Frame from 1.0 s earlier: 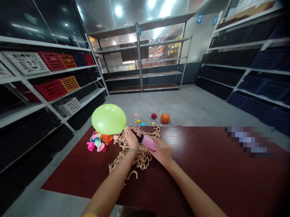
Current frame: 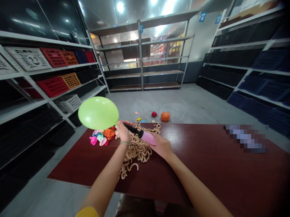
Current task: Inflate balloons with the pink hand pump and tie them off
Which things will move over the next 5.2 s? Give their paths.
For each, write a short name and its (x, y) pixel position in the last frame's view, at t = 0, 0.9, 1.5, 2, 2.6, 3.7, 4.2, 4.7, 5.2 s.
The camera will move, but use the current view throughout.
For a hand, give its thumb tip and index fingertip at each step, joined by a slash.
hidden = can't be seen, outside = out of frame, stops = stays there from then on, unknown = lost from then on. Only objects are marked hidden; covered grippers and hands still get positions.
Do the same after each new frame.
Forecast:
green balloon: (98, 113) (138, 114) (137, 111) (144, 120) (152, 119) (149, 121) (143, 120) (141, 120) (136, 119)
pink hand pump: (147, 137) (143, 140) (135, 140) stops
left hand: (120, 120)/(124, 122) (134, 131)/(132, 136) (135, 133)/(131, 137) (135, 134)/(134, 138) (135, 132)/(136, 137) (138, 135)/(139, 136) (134, 132)/(134, 131) (132, 130)/(133, 132) (129, 129)/(131, 131)
right hand: (150, 142)/(151, 134) (149, 143)/(147, 134) (138, 133)/(126, 131) (137, 133)/(133, 130) (144, 133)/(137, 131) (141, 127)/(142, 128) unknown

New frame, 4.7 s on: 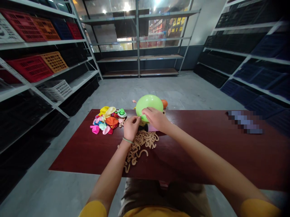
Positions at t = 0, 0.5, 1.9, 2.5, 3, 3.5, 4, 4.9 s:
green balloon: (150, 107) (144, 105) (142, 107) (144, 108) (146, 107) (145, 107) (146, 106) (142, 106)
right hand: (146, 115)/(143, 116) (143, 123)/(142, 119) (147, 117)/(147, 118) (147, 116)/(147, 118) (142, 113)/(140, 115) (146, 115)/(146, 117) (147, 118)/(146, 120) (144, 119)/(144, 121)

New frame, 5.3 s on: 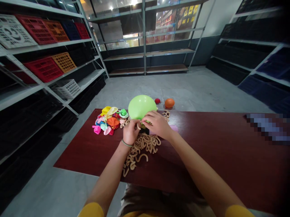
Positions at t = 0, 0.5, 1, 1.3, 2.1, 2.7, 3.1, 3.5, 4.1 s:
green balloon: (142, 107) (136, 105) (141, 107) (142, 106) (144, 107) (145, 101) (156, 66) (159, 91) (159, 91)
short tan cord piece: (139, 125) (138, 126) (141, 123) (138, 122) (136, 122) (140, 116) (160, 87) hidden hidden
left hand: (140, 124)/(140, 122) (140, 125)/(139, 123) (140, 123)/(141, 122) (137, 120)/(137, 120) (138, 120)/(138, 120) (141, 114)/(141, 114) (155, 105)/(151, 95) (132, 115)/(135, 114) (114, 126)/(114, 121)
right hand: (144, 122)/(143, 124) (144, 122)/(142, 124) (145, 121)/(146, 123) (145, 121)/(145, 123) (144, 124)/(146, 126) (151, 118)/(151, 119) (168, 121)/(164, 115) (160, 132)/(157, 122) (156, 135)/(155, 124)

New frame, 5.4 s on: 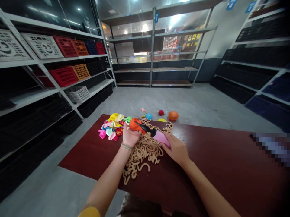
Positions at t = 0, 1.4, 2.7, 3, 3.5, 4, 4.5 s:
pink hand pump: (159, 137) (157, 138) (155, 138) (161, 138) (165, 138) (164, 137) (162, 139)
orange balloon: (136, 125) (123, 121) (131, 128) (134, 114) (138, 104) (120, 94) (111, 98)
left hand: (127, 120)/(135, 118) (137, 123)/(128, 115) (136, 122)/(141, 125) (138, 109)/(142, 114) (151, 114)/(151, 120) (140, 105)/(139, 111) (134, 104)/(134, 111)

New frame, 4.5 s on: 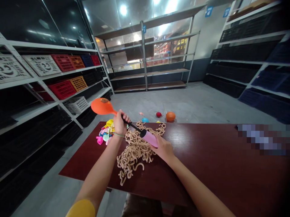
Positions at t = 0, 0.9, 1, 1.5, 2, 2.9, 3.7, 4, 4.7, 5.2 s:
pink hand pump: (150, 138) (152, 138) (153, 137) (150, 138) (152, 137) (156, 136) (153, 138) (154, 136) stops
orange balloon: (102, 107) (110, 95) (112, 104) (97, 106) (109, 109) (127, 108) (113, 112) (101, 104) (111, 102) (102, 106)
left hand: (123, 109)/(124, 115) (125, 108)/(128, 113) (131, 110)/(134, 117) (121, 108)/(124, 115) (126, 113)/(126, 118) (139, 115)/(141, 123) (133, 115)/(133, 121) (123, 106)/(124, 113) (132, 109)/(132, 115) (123, 108)/(123, 114)
right hand: (152, 144)/(153, 135) (153, 143)/(154, 134) (153, 142)/(155, 134) (152, 143)/(153, 135) (156, 142)/(156, 134) (157, 142)/(158, 134) (156, 143)/(156, 134) (157, 141)/(157, 133) (158, 140)/(159, 133) (160, 140)/(159, 133)

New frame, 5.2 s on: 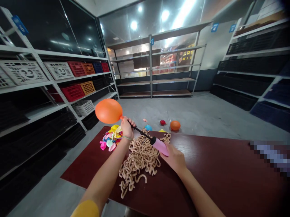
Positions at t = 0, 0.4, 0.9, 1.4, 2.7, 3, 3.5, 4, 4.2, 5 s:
orange balloon: (109, 112) (130, 110) (142, 107) (112, 110) (117, 106) (122, 108) (139, 113) (125, 114) (124, 114) (115, 95)
left hand: (128, 115)/(129, 121) (144, 121)/(143, 127) (151, 121)/(151, 128) (139, 114)/(140, 120) (140, 115)/(141, 121) (139, 118)/(139, 123) (145, 124)/(144, 130) (142, 122)/(142, 128) (142, 123)/(142, 128) (136, 110)/(135, 115)

